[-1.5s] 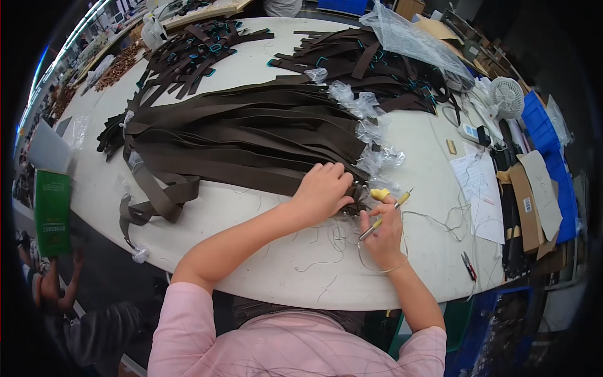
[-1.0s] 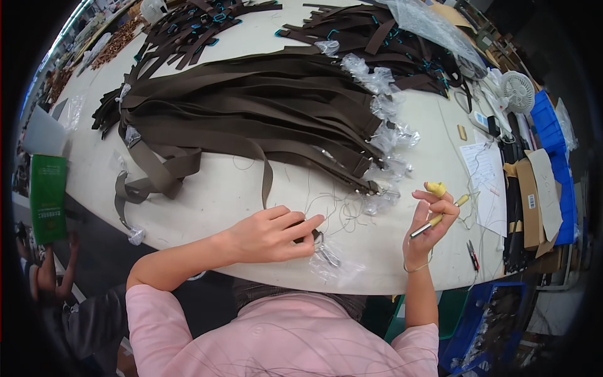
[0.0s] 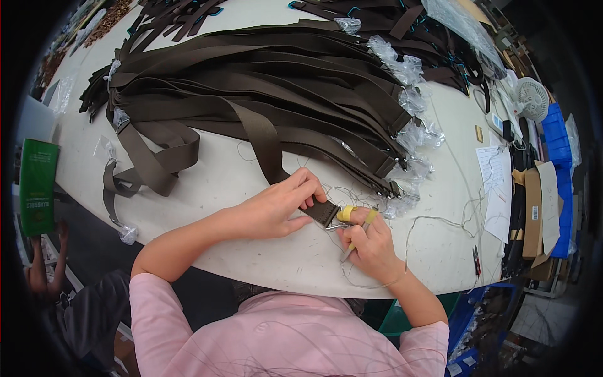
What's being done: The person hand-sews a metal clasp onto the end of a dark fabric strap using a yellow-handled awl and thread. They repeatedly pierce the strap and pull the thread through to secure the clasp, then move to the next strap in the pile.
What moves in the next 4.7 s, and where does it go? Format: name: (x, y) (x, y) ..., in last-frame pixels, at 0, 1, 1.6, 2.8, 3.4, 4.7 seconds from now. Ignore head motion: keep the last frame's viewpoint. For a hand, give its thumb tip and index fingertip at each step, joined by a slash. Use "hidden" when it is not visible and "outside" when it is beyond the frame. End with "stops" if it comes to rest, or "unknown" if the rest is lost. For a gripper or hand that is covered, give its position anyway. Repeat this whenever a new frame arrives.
yellow-handled awl tool: (360, 234) (365, 230) (350, 233) (348, 233) (356, 227) (348, 213)
dark fabric strap with metal clasp: (262, 139) (292, 121) (280, 133) (274, 134) (276, 128) (279, 128)
left hand: (305, 223)/(322, 202) (329, 217)/(320, 202) (291, 238)/(297, 234) (295, 226)/(295, 220) (315, 221)/(313, 208) (309, 212)/(303, 211)
right hand: (340, 234)/(350, 234) (342, 220)/(354, 232) (327, 236)/(341, 232) (324, 234)/(335, 221) (327, 233)/(336, 220) (346, 187)/(332, 217)

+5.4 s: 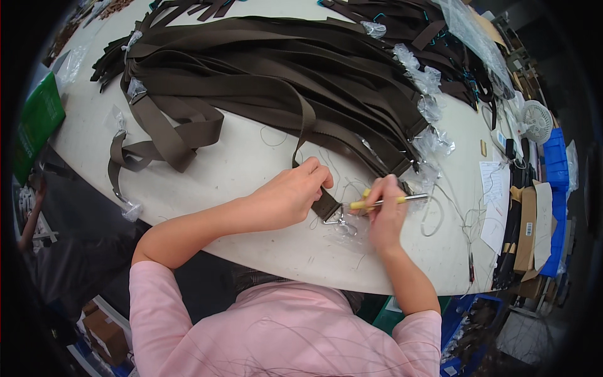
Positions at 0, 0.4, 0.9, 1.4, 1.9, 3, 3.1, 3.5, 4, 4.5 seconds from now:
yellow-handled awl tool: (384, 202) (387, 199) (376, 199) (410, 209) (374, 201) (361, 207) (360, 207) (362, 206) (359, 207) (381, 205)
dark fabric strap with metal clasp: (307, 115) (302, 115) (294, 117) (300, 117) stops
left hand: (314, 196)/(323, 186) (331, 202)/(335, 196) (324, 181)/(325, 176) (318, 209)/(318, 201) (320, 210)/(320, 203) (313, 209)/(310, 206) (313, 209)/(309, 205) (311, 208)/(307, 204) (310, 206)/(308, 204) (316, 197)/(317, 186)
right hand: (391, 175)/(375, 205) (399, 174)/(375, 200) (380, 173)/(360, 200) (428, 187)/(397, 209) (378, 176)/(358, 201) (361, 182)/(343, 207) (358, 184)/(341, 208) (362, 184)/(344, 208) (357, 184)/(340, 208) (390, 180)/(367, 206)

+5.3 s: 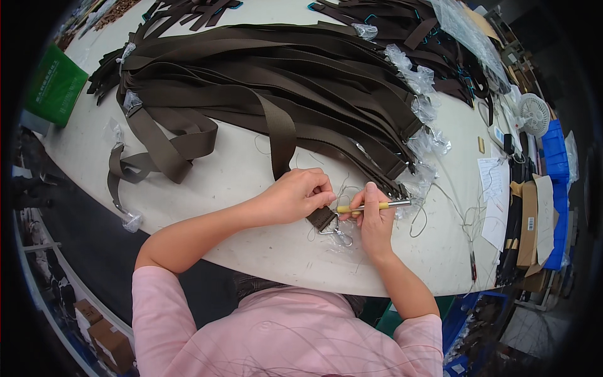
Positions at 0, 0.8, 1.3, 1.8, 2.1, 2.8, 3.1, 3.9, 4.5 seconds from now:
yellow-handled awl tool: (370, 206) (382, 231) (380, 234) (383, 226) (403, 212) (375, 205) (382, 204) (364, 212) (363, 211)
left hand: (332, 197)/(323, 199) (300, 216)/(324, 200) (304, 212)/(314, 201) (325, 214)/(331, 198) (334, 201)/(327, 198) (333, 198)/(326, 197) (330, 193)/(329, 186) (313, 214)/(312, 212) (313, 211)/(309, 211)
right hand: (370, 185)/(353, 206) (369, 224)/(359, 209) (344, 230)/(360, 227) (355, 227)/(365, 216) (420, 204)/(379, 201) (383, 181)/(360, 205) (396, 180)/(372, 204) (372, 185)/(351, 214) (370, 187)/(349, 212)

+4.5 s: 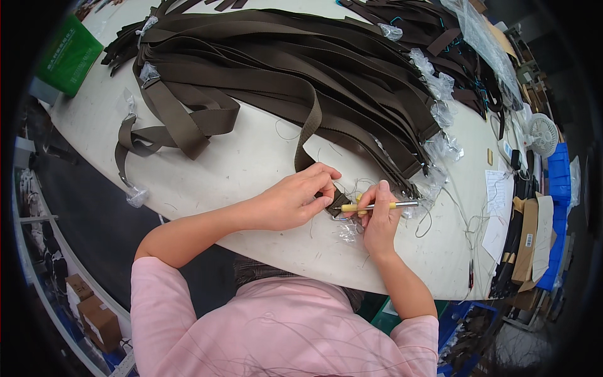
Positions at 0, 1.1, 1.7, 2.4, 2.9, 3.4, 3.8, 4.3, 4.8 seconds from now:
yellow-handled awl tool: (375, 206) (399, 207) (395, 211) (371, 233) (335, 239) (363, 232) (373, 206) (369, 207) (368, 206)
left hand: (327, 202)/(322, 201) (295, 191)/(308, 195) (338, 217)/(340, 197) (328, 212)/(329, 203) (301, 218)/(307, 212) (302, 212)/(311, 207) (307, 213)/(314, 207) (309, 214)/(314, 207) (304, 211)/(307, 206)
right hand: (385, 183)/(361, 206) (415, 180)/(390, 209) (410, 187)/(386, 211) (350, 233)/(352, 225) (323, 242)/(329, 237) (341, 236)/(346, 222) (371, 183)/(350, 204) (366, 183)/(347, 206) (365, 183)/(346, 206)

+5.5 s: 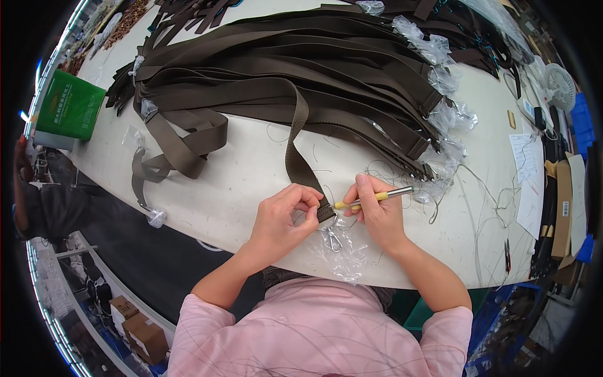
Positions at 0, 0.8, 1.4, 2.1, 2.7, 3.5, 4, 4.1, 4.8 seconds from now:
yellow-handled awl tool: (370, 198) (369, 198) (362, 203) (357, 205) (411, 198) (401, 214) (394, 217) (395, 218) (447, 206)
dark fabric strap with metal clasp: (300, 115) (300, 113) (302, 116) (304, 115) (306, 113) (187, 73) (190, 78) stops
left hand: (313, 210)/(312, 205) (311, 210)/(313, 206) (307, 211)/(310, 211) (311, 212)/(310, 210) (299, 178)/(318, 176) (145, 163)/(145, 156) (164, 145)/(157, 149) (156, 142)/(150, 149) (371, 143)/(383, 129)
right hand: (358, 175)/(345, 199) (357, 175)/(345, 199) (356, 177)/(343, 208) (349, 178)/(338, 209) (421, 179)/(395, 184) (383, 205)/(377, 202) (376, 209)/(370, 205) (376, 210)/(370, 206) (433, 187)/(433, 180)

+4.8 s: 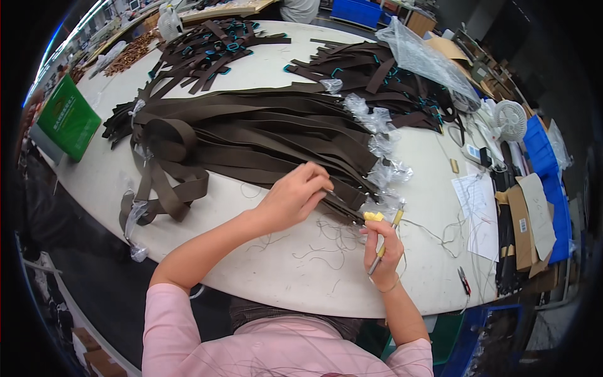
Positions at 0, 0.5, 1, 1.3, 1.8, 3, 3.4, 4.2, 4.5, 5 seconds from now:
yellow-handled awl tool: (385, 242) (425, 240) (327, 282) (351, 261) (345, 263) (346, 263) (358, 250) (342, 268) stops
dark fabric strap with metal clasp: (283, 170) (303, 181) (268, 194) (248, 193) (249, 195) (260, 187) (270, 185) (264, 188) stops
left hand: (320, 199)/(328, 188) (318, 220)/(323, 217) (284, 270)/(306, 245) (302, 253)/(306, 229) (307, 262)/(318, 247) (304, 255)/(320, 241) (297, 240)/(309, 227) (306, 269)/(304, 266) (301, 245)/(297, 246) (303, 251)/(301, 249)
right hand: (372, 229)/(370, 223) (413, 225)/(415, 218) (304, 293)/(315, 285) (335, 261)/(341, 259) (325, 264)/(335, 261) (334, 263)/(329, 254) (335, 248)/(344, 247) (321, 271)/(333, 268) stops

